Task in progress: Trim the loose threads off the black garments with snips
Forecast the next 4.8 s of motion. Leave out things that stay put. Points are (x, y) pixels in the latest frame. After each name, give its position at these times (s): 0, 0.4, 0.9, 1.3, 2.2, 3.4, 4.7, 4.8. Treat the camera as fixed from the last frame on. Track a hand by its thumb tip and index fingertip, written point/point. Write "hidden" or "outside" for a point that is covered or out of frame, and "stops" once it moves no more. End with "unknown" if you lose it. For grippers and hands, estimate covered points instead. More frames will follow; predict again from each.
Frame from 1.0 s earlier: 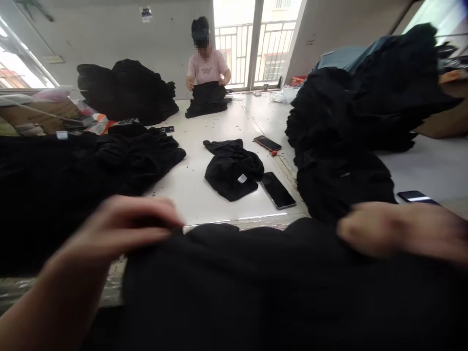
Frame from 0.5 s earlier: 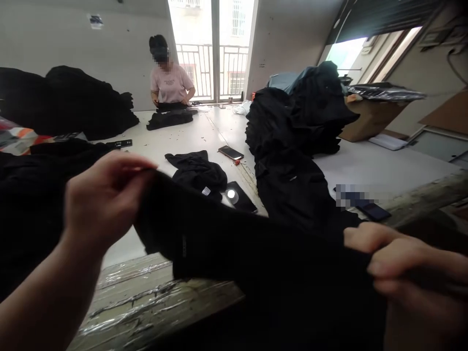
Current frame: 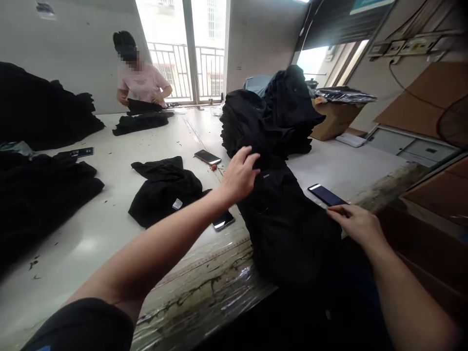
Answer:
black garment with small logo: (289, 229) (281, 225) (278, 227) (274, 218) (281, 228) (280, 226) (254, 242) (254, 242)
black garment with white label: (165, 200) (165, 200) (165, 200) (165, 200) (165, 200) (165, 200) (165, 200) (106, 336)
small black thread snips: hidden (268, 170) (264, 174) (262, 176) hidden hidden (183, 270) (186, 274)
left hand: (258, 170)/(263, 157) (261, 215)/(262, 214) outside (298, 274)/(297, 270) (254, 169)/(252, 174) (233, 183)/(241, 182) outside outside

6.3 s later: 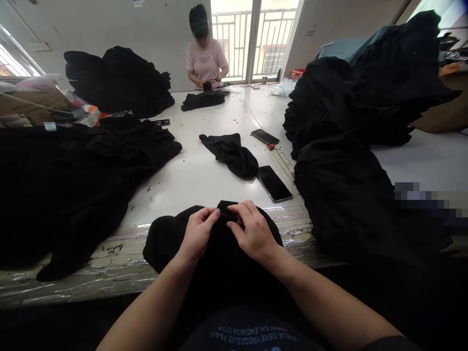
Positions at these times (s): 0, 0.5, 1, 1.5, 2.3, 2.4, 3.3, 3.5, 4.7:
black garment with white label: (217, 249) (218, 251) (217, 248) (220, 249) (187, 241) (230, 253) (219, 255) stops
small black thread snips: hidden hidden hidden (227, 210) (238, 203) (246, 200) (233, 226) stops
left hand: (220, 212)/(223, 214) (221, 216)/(224, 210) (220, 215)/(223, 211) (221, 215)/(225, 212) (244, 236)/(224, 208) (236, 228)/(228, 212) (226, 226)/(232, 232) (222, 223)/(225, 234) (219, 221)/(216, 240)
right hand: (233, 221)/(229, 209) (231, 218)/(224, 209) (234, 215)/(227, 209) (232, 215)/(228, 211) (227, 212)/(230, 214) (230, 211)/(234, 213) (230, 223)/(231, 229) (238, 213)/(242, 223) (237, 232)/(227, 226)

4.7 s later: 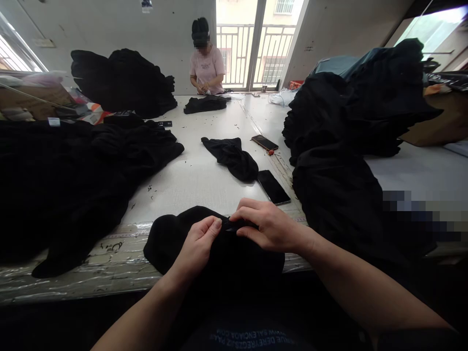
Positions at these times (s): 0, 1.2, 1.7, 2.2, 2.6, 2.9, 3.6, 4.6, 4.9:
black garment with white label: (221, 252) (224, 253) (220, 246) (231, 201) (229, 225) (222, 229) (217, 247) (224, 248) (215, 248)
small black thread snips: (235, 225) (289, 197) (261, 218) hidden hidden hidden (217, 221) (254, 200) (259, 203)
left hand: (224, 219)/(220, 237) (224, 220)/(225, 236) (174, 223)/(173, 214) (166, 188)/(171, 182) (202, 199)/(205, 197) (220, 213)/(220, 213) (209, 213)/(209, 218) (234, 220)/(235, 218) (242, 221)/(241, 222)
right hand: (240, 230)/(232, 224) (260, 198)/(261, 217) (258, 219)/(253, 219) unknown

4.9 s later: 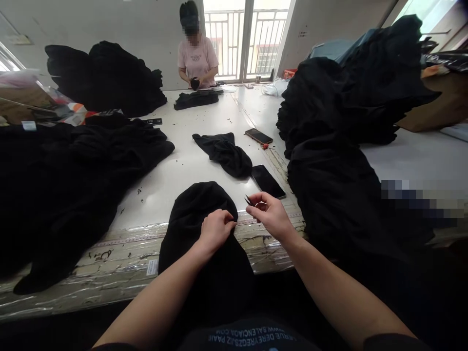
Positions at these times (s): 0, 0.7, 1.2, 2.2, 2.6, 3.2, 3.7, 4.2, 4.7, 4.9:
black garment with white label: (208, 252) (215, 256) (215, 244) (200, 248) (202, 253) (205, 253) (206, 251) (208, 249) (209, 234) (209, 229)
small black thread snips: (252, 203) (233, 223) (237, 222) (244, 222) (240, 224) (210, 218) (211, 217) (212, 217) (251, 203) (278, 197)
left hand: (236, 221)/(235, 222) (230, 216)/(228, 224) (201, 232)/(203, 217) (186, 207)/(180, 207) (195, 213)/(183, 203) (206, 218)/(192, 208) (207, 218)/(194, 207) (210, 219)/(196, 208) unknown
right hand: (244, 207)/(247, 202) (236, 225)/(235, 223) (232, 199)/(232, 192) (229, 226)/(231, 225) (229, 229)/(226, 218) (213, 224)/(210, 220) (214, 220)/(213, 216) (217, 219)/(214, 217) (243, 209)/(247, 200) (269, 202)/(277, 198)

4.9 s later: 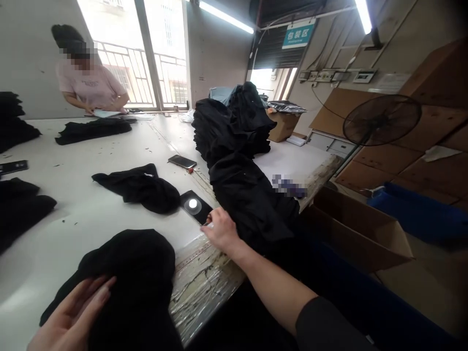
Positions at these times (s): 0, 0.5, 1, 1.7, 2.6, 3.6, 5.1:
black garment with white label: (118, 316) (121, 295) (119, 313) (109, 291) (70, 246) (87, 243) (98, 274)
small black thread snips: (208, 221) hidden hidden (174, 214) hidden hidden hidden
right hand: (200, 230)/(207, 223) (186, 216)/(198, 201) (189, 217)/(201, 204) (168, 219)/(166, 212) (150, 168)/(150, 163) (98, 278)/(96, 264) (85, 323)/(78, 325)

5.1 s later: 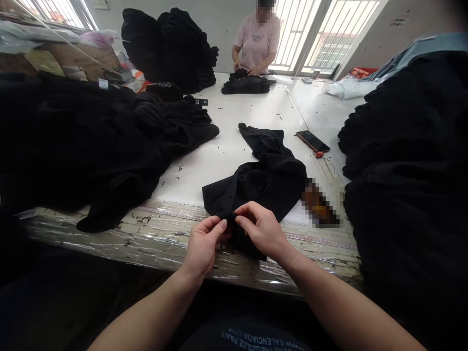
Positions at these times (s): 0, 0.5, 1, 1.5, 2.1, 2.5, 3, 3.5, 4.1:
black garment with white label: (252, 195) (256, 199) (257, 195) (261, 199) (252, 207) (246, 206) (244, 211) (245, 210) (246, 244)
small black thread snips: hidden (238, 239) (232, 229) (233, 231) (241, 261) (267, 232) (252, 236) (242, 230) (269, 222)
left hand: (229, 221)/(228, 219) (215, 217)/(217, 221) (224, 222)/(229, 226) (230, 224)/(232, 228) (215, 189)/(221, 193) (241, 217)/(237, 213) (229, 218)/(230, 224) (233, 222)/(235, 230) (236, 223)/(233, 205)
right hand: (238, 217)/(235, 216) (238, 239)/(232, 239) (236, 231)/(232, 227) (240, 229)/(236, 231) (244, 268)/(235, 264) (256, 232)/(258, 231) (249, 241)/(248, 239) (248, 233)/(242, 228) (251, 230)/(247, 233)

